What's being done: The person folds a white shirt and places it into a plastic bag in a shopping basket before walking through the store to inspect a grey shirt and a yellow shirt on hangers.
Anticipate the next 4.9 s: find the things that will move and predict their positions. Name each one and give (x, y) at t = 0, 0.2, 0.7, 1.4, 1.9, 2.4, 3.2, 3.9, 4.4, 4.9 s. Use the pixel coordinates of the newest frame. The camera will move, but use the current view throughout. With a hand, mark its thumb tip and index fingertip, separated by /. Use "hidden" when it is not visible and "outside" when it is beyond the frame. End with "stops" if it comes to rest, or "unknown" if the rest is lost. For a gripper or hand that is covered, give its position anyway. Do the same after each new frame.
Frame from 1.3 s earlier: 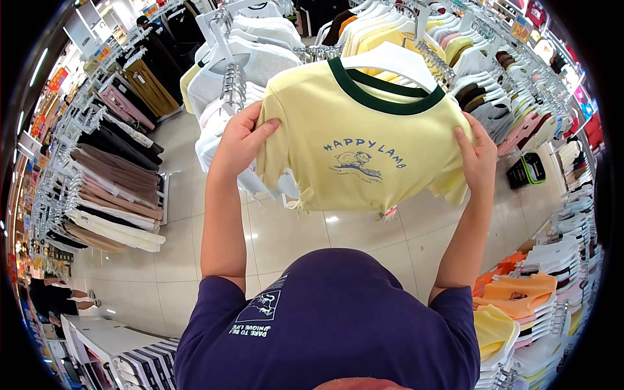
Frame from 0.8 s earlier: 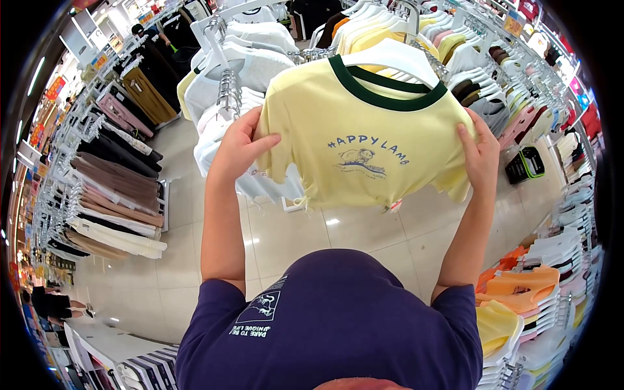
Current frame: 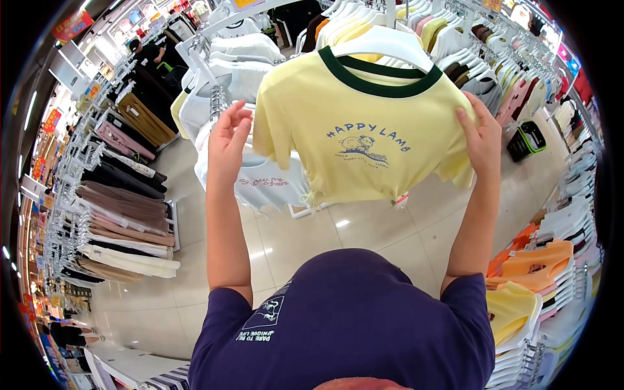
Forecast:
yellow Happy Lamb t-shirt on a white hanger: (363, 127) (359, 131) (350, 141) (339, 140) (389, 109) (378, 69) (336, 50) (330, 41) (304, 39) (277, 51)
left hand: (248, 120)/(247, 102) (261, 104)/(258, 82) (270, 106)/(268, 91) (254, 115)/(242, 92) (253, 197)/(243, 179) (241, 248)/(238, 238) (184, 178)/(184, 169) (201, 63)/(205, 64) stops
right hand: (459, 108)/(460, 95) (452, 108)/(453, 93) (446, 114)/(448, 98) (429, 128)/(432, 110) (455, 105)/(462, 97) (436, 56)/(446, 51) (390, 28)/(397, 22) (377, 17)/(380, 11) (349, 2)/outside (294, 16)/(290, 8)

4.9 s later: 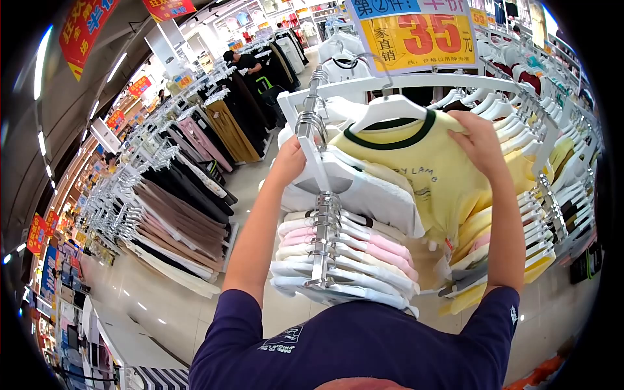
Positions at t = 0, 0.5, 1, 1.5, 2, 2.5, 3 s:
yellow Happy Lamb t-shirt on a white hanger: (414, 171) (364, 149) (352, 153) (378, 161) stops
left hand: (312, 141)/(314, 144) (289, 162)/(289, 156) (276, 179)/(278, 172) (296, 196)/(302, 189) (293, 202)/(299, 195) (289, 206)/(295, 199) (277, 247)/(280, 248)
right hand: (453, 132)/(451, 115) (386, 143)/(385, 130) (367, 161)/(365, 149) (395, 173)/(375, 176) (399, 201)/(381, 203) (389, 215)/(375, 221) (384, 244)/(377, 252)

